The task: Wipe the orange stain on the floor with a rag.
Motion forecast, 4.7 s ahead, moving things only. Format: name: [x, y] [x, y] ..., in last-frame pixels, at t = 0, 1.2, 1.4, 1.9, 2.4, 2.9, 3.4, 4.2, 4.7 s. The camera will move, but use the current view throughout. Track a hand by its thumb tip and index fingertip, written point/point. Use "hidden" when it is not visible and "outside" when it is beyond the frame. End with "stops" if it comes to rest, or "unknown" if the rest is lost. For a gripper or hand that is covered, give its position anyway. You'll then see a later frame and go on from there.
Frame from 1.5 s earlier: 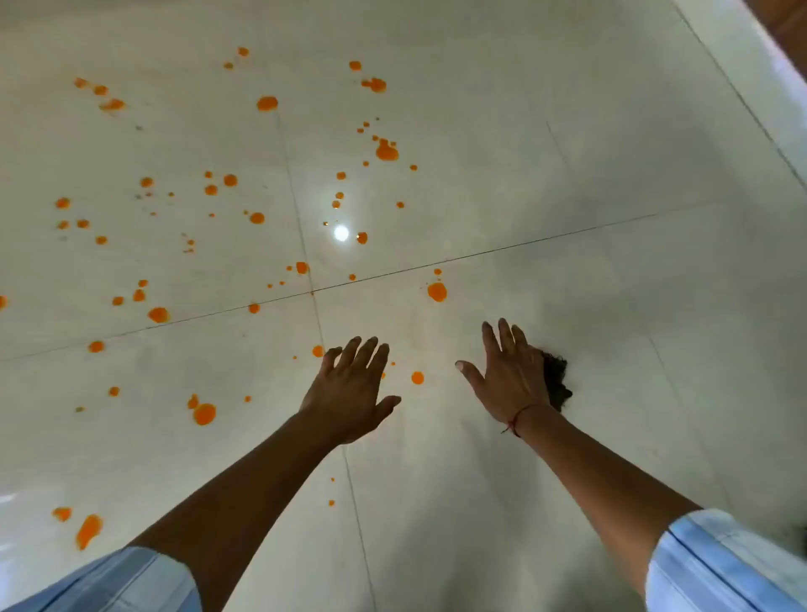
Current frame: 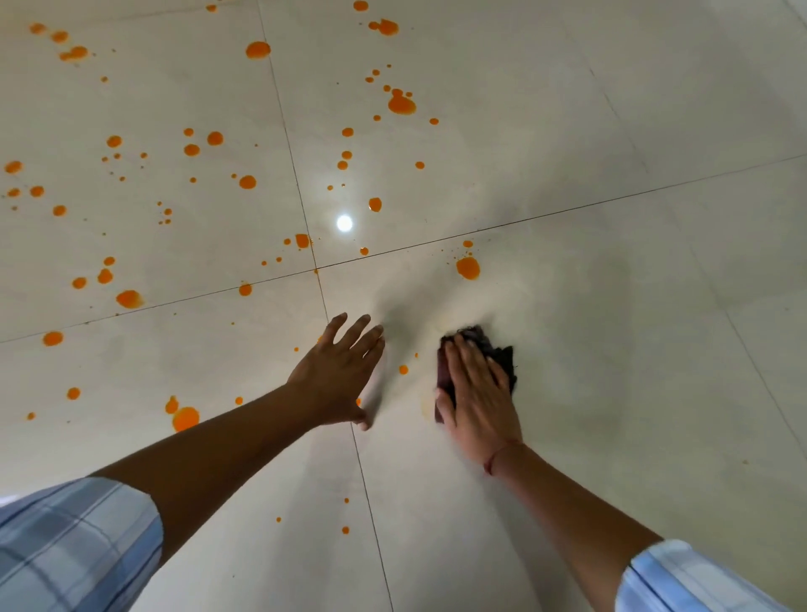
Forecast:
dark rag: [474, 368] [340, 391] [360, 354] [323, 380] [332, 468] [300, 475] [236, 495] [172, 387] [108, 417]
left hand: [372, 418]/[379, 330] [286, 438]/[255, 344] [284, 441]/[258, 346] [266, 449]/[253, 346] [262, 448]/[252, 371] [223, 598]/[162, 530] [224, 594]/[158, 529] [174, 542]/[93, 460] [143, 550]/[78, 459]
right hand: [441, 389]/[453, 345] [327, 433]/[325, 380] [337, 377]/[349, 332] [303, 408]/[313, 357] [325, 516]/[316, 456] [310, 518]/[287, 468] [248, 535]/[228, 482] [190, 410]/[190, 360] [146, 444]/[140, 393]

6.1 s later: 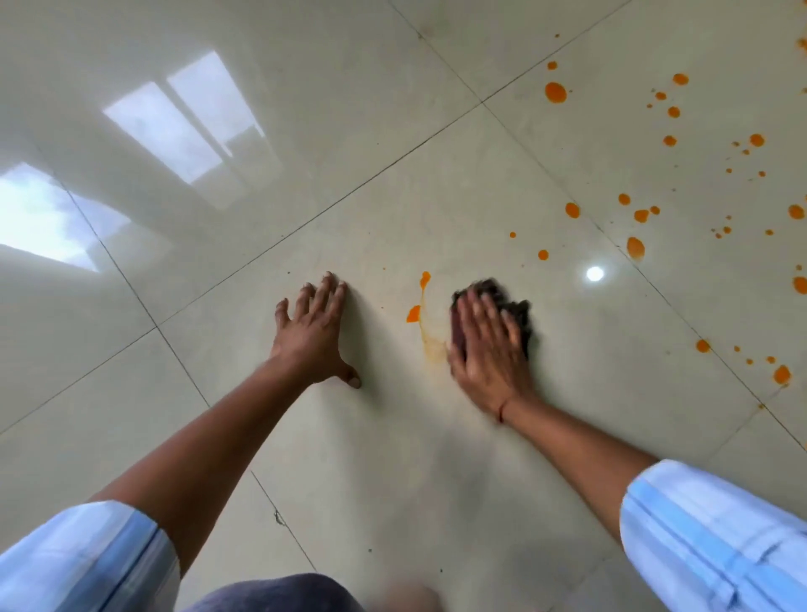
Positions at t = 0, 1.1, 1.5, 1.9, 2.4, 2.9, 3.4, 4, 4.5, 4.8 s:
dark rag: [489, 323] [415, 371] [373, 373] [318, 317] [335, 289] [457, 256] [522, 287] [540, 279] [532, 205] [625, 233]
left hand: [362, 386]/[337, 279] [343, 377]/[304, 285] [286, 391]/[236, 294] [287, 402]/[236, 295] [288, 401]/[237, 296] [340, 377]/[305, 270] [437, 339]/[422, 236] [437, 340]/[455, 234] [467, 319]/[470, 217] [526, 294]/[516, 196]
right hand: [453, 342]/[468, 301] [388, 420]/[381, 368] [347, 428]/[337, 378] [290, 362]/[283, 317] [311, 330]/[297, 288] [418, 281]/[424, 244] [480, 308]/[491, 265] [498, 310]/[506, 265] [502, 236]/[499, 193] [594, 263]/[590, 224]

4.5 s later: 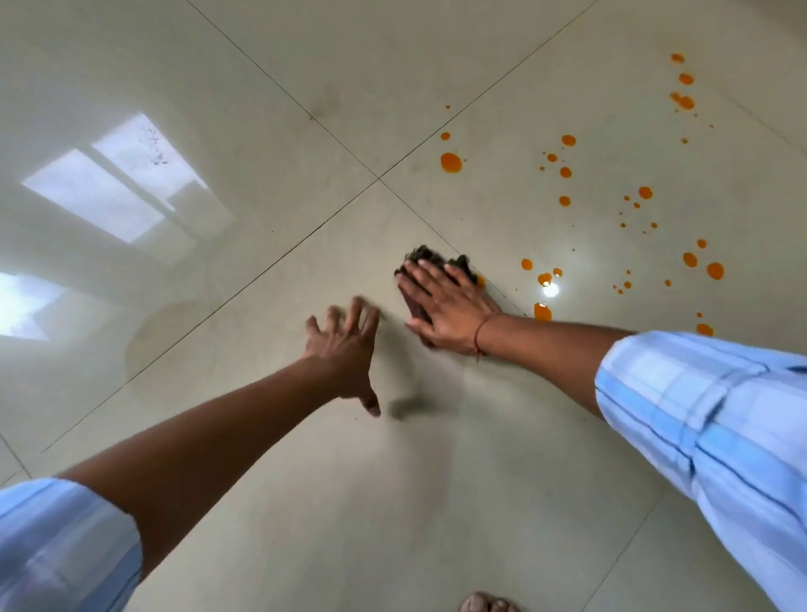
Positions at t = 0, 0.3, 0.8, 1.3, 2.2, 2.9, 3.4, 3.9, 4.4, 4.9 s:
dark rag: [435, 281] [529, 302] [566, 317] [596, 307] [697, 437] [727, 498] [687, 481] [667, 411] [696, 366] [694, 311]
left hand: [376, 413]/[372, 301] [437, 376]/[418, 272] [473, 361]/[471, 256] [470, 362]/[507, 265] [509, 429]/[582, 351] [508, 426]/[603, 372] [529, 436]/[606, 383] [525, 403]/[566, 317] [526, 376]/[559, 305] [545, 353]/[583, 273]
right hand: [408, 316]/[402, 271] [502, 336]/[496, 293] [526, 334]/[538, 295] [554, 315]/[575, 282] [651, 429]/[678, 405] [691, 473]/[729, 467] [639, 475]/[669, 445] [620, 414]/[645, 379] [653, 357]/[685, 336] [649, 305]/[680, 285]

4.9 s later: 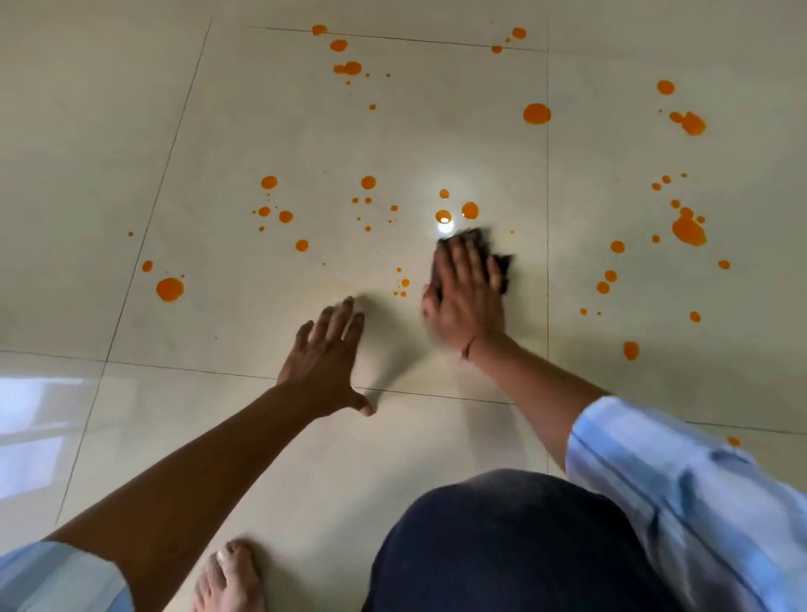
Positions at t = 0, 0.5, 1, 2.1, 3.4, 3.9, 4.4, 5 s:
dark rag: [470, 266] [389, 334] [333, 231] [243, 207] [170, 314] [200, 301] [159, 196] [145, 312]
left hand: [373, 406]/[356, 307] [285, 390]/[289, 307] [234, 345]/[231, 277] [163, 261]/[152, 208] [100, 370]/[56, 270] [95, 360]/[33, 289] [47, 329]/[33, 301] [39, 335]/[34, 302]
right hand: [433, 290]/[447, 248] [368, 380]/[356, 331] [304, 267]/[307, 224] [220, 244]/[223, 201] [158, 357]/[139, 315] [193, 345]/[171, 306] [137, 231]/[137, 192] [139, 359]/[114, 322]

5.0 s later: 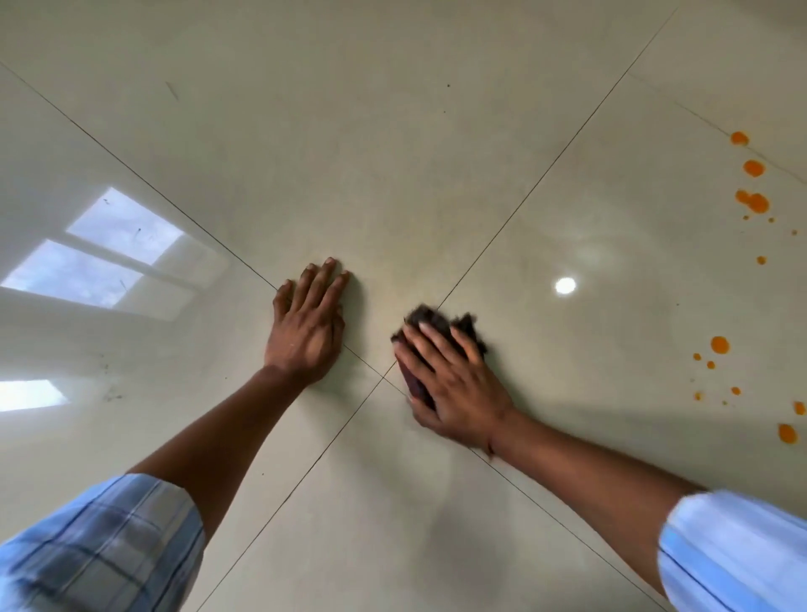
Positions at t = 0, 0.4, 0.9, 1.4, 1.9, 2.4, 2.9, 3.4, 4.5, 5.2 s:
dark rag: [438, 350] [541, 335] [736, 346] outside outside outside outside outside outside outside
left hand: [337, 314]/[342, 274] [480, 318]/[464, 257] [618, 396]/[666, 308] [659, 432]/[730, 340] [659, 435]/[731, 341] [661, 430]/[743, 341] [659, 431]/[771, 373] [754, 436]/outside [806, 362]/outside [761, 324]/outside
right hand: [412, 394]/[403, 340] [512, 374]/[508, 323] [684, 346]/[716, 312] [766, 440]/outside [773, 500]/outside [802, 443]/outside [799, 450]/outside outside outside outside

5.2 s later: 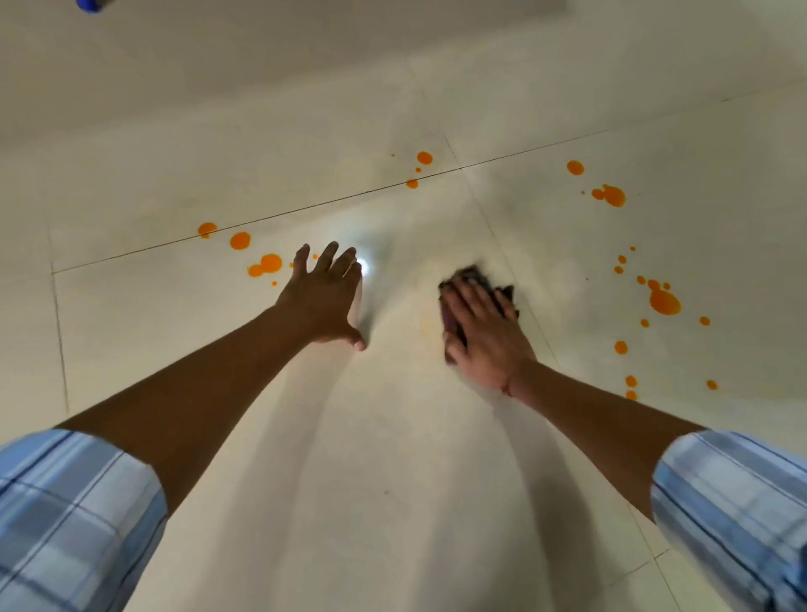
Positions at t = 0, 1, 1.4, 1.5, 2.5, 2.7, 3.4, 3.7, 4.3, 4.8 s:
dark rag: [477, 308] [290, 254] [279, 242] [256, 288] [270, 338] [226, 277] [204, 350] [189, 275] [171, 275] [252, 227]
left hand: [363, 346]/[354, 259] [225, 406]/[164, 292] [221, 405]/[160, 292] [218, 401]/[148, 293] [219, 397]/[135, 289] [219, 400]/[134, 290] [138, 454]/[57, 336] [142, 450]/[55, 333] [135, 452]/[60, 330] [212, 358]/[160, 257]
right hand: [449, 331]/[450, 286] [257, 285]/[268, 242] [251, 276]/[258, 233] [234, 333]/[226, 286] [264, 391]/[236, 346] [200, 318]/[195, 276] [193, 400]/[172, 358] [166, 316]/[159, 274] [146, 316]/[136, 273] [229, 261]/[224, 223]

